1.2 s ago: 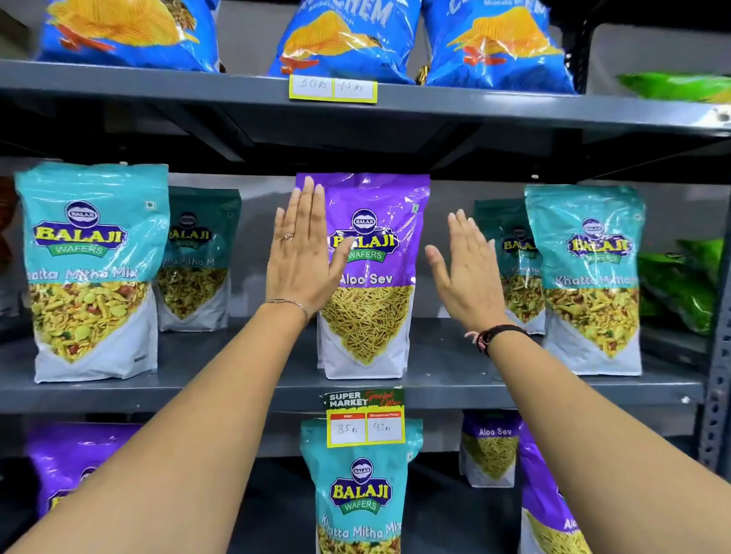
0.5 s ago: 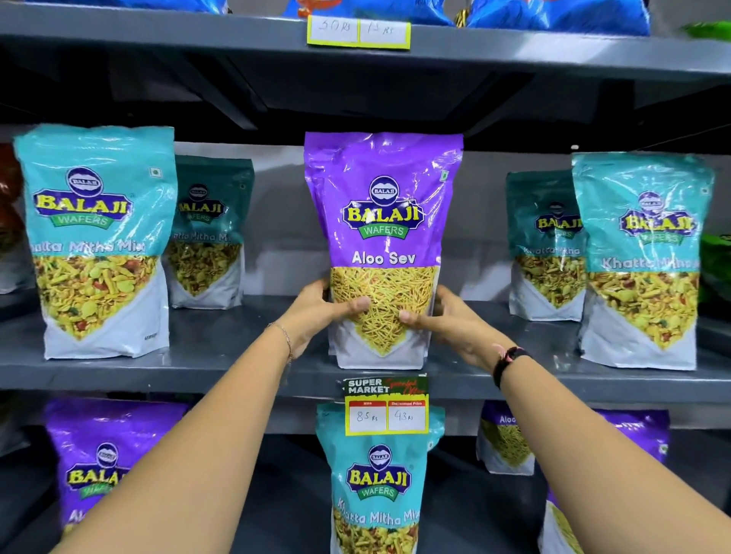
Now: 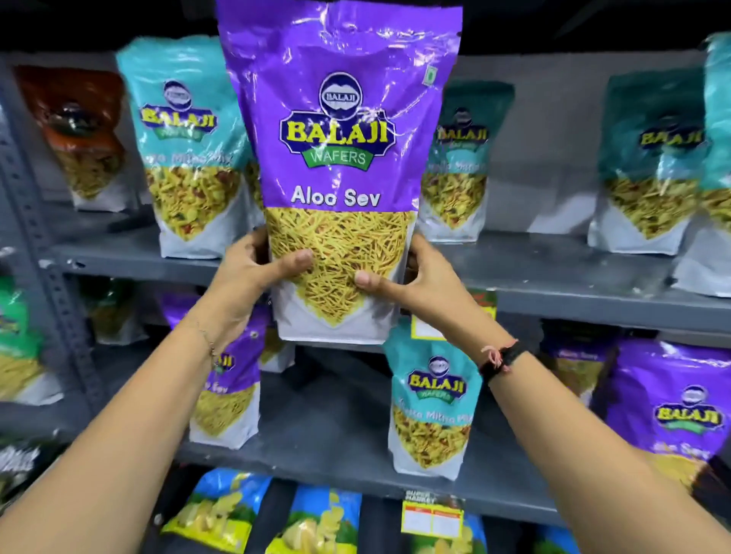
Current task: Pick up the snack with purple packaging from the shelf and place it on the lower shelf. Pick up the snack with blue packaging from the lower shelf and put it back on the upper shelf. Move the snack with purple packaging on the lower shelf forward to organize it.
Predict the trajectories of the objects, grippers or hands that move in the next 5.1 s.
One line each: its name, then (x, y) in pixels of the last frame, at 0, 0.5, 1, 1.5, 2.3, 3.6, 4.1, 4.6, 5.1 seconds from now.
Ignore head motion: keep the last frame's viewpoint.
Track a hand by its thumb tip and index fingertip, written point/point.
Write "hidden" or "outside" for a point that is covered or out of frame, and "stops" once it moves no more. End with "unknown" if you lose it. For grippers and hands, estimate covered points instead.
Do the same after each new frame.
purple Aloo Sev snack bag: (339, 183) (287, 346) (324, 371) (334, 376) stops
teal-blue Khatta Mitha Mix snack bag: (433, 400) (433, 400) (433, 400) (433, 400) (438, 398) (513, 134) (492, 140) (465, 224) (465, 224)
left hand: (315, 263)/(308, 234) (282, 433)/(269, 393) (315, 421)/(306, 391) (316, 413)/(289, 382) (420, 453)/(403, 408) (464, 264)/(441, 218) (457, 217)/(430, 188) (402, 237)/(388, 210) (317, 437)/(288, 406)
right hand: (351, 277)/(370, 233) (301, 428)/(323, 377) (332, 432)/(350, 398) (350, 429)/(374, 391) (439, 459)/(451, 423) (513, 262)/(540, 207) (495, 221)/(514, 189) (495, 249)/(530, 218) (359, 432)/(382, 390)

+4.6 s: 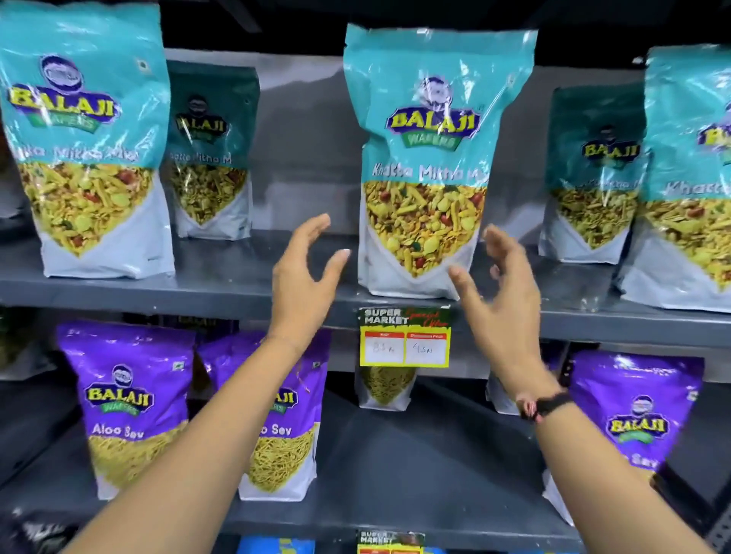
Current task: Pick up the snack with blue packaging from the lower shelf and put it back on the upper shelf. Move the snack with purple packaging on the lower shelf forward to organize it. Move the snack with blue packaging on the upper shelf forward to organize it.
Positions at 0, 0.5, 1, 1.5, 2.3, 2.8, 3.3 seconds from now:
purple Aloo Sev snack bag: (282, 420) (282, 420) (307, 401) (388, 415) (390, 415) (391, 425) (391, 425)
left hand: (345, 251)/(328, 219) (257, 481)/(224, 446) (286, 478)/(281, 444) (367, 486)/(352, 451) (366, 498)/(355, 448) (332, 420)/(322, 391) (384, 246)/(343, 196)
right hand: (448, 264)/(483, 229) (306, 472)/(332, 418) (328, 471)/(343, 445) (405, 486)/(411, 454) (400, 503)/(413, 466) (436, 432)/(456, 406) (451, 270)/(486, 229)

